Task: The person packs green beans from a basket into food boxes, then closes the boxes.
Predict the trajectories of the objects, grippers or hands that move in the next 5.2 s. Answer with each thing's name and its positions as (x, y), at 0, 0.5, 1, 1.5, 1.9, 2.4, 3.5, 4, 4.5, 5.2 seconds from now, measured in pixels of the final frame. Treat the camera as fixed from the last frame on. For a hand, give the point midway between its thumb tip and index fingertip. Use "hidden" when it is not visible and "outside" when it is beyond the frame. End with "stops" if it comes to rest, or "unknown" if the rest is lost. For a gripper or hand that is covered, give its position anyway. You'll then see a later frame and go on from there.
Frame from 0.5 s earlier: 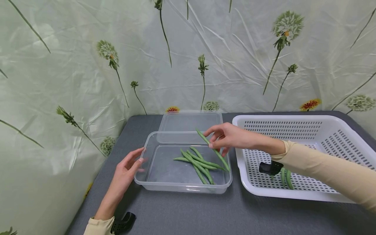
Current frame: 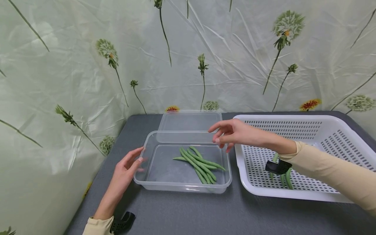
green bean: (288, 175) (288, 175) (288, 175) (288, 175) (288, 175) (294, 164) (290, 164) (293, 163) (287, 152) (276, 142)
right hand: (212, 138) (234, 138) (262, 145) (282, 140) (291, 146) (284, 146) (280, 148) (279, 147) (275, 136) (265, 126)

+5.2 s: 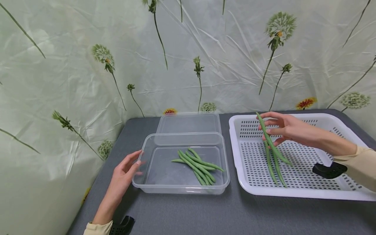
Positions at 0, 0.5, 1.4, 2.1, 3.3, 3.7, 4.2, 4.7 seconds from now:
green bean: (270, 142) (255, 134) (221, 140) (200, 166) hidden hidden hidden hidden
right hand: (261, 125) (250, 121) (214, 131) (202, 141) (258, 135) (271, 143) (270, 146) (269, 148)

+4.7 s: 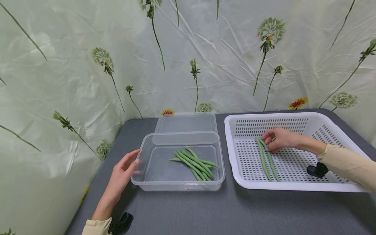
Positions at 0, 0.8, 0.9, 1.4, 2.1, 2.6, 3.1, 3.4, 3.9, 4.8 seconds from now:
green bean: (271, 160) (270, 157) (268, 154) (264, 144) (246, 133) (231, 138) (214, 145) (206, 150) (203, 155) (201, 164)
right hand: (263, 146) (259, 142) (257, 139) (252, 130) (240, 118) (226, 120) (208, 130) (198, 137) (195, 142) (213, 126)

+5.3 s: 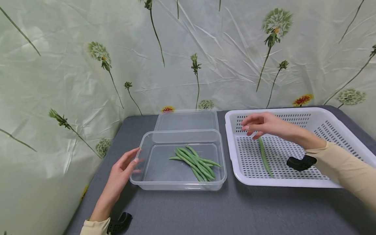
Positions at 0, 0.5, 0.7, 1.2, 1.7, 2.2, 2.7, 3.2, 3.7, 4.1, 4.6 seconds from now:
green bean: (264, 156) (264, 156) (264, 156) (263, 157) (263, 158) (264, 152) (263, 146) (258, 138) (246, 131) (223, 134) (207, 144)
right hand: (243, 128) (259, 136) (260, 138) (256, 142) (252, 145) (252, 145) (252, 140) (247, 129) (238, 121) (214, 125) (197, 137)

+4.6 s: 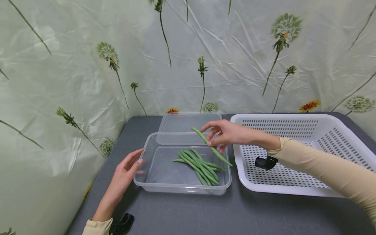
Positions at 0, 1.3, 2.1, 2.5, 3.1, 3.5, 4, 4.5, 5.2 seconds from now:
green bean: (211, 147) (209, 159) stops
clear plastic food box lid: (191, 128) (191, 128) (191, 128) (191, 128) (190, 125) (190, 121) (188, 115) (186, 108) (184, 105)
left hand: (141, 155) (141, 139) (151, 127) (153, 128) (155, 129) (154, 126) (152, 123) (150, 117) (146, 117)
right hand: (203, 140) (226, 102) (220, 110) (221, 111) (220, 108) (219, 106) (217, 102) (216, 95) (218, 92)

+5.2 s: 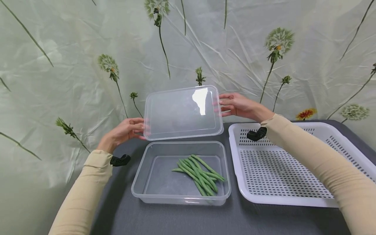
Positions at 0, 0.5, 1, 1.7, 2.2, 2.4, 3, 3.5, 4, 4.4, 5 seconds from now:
clear plastic food box lid: (183, 114) (182, 119) (175, 118) (179, 152) (179, 160) (178, 163) (181, 166) stops
left hand: (145, 125) (138, 127) (128, 129) (134, 148) (134, 154) (137, 157) (141, 160) (141, 160) (140, 157) stops
right hand: (216, 101) (219, 107) (225, 114) (222, 163) (223, 175) (222, 178) (222, 190) (209, 210) (208, 209) (209, 206) (211, 206)

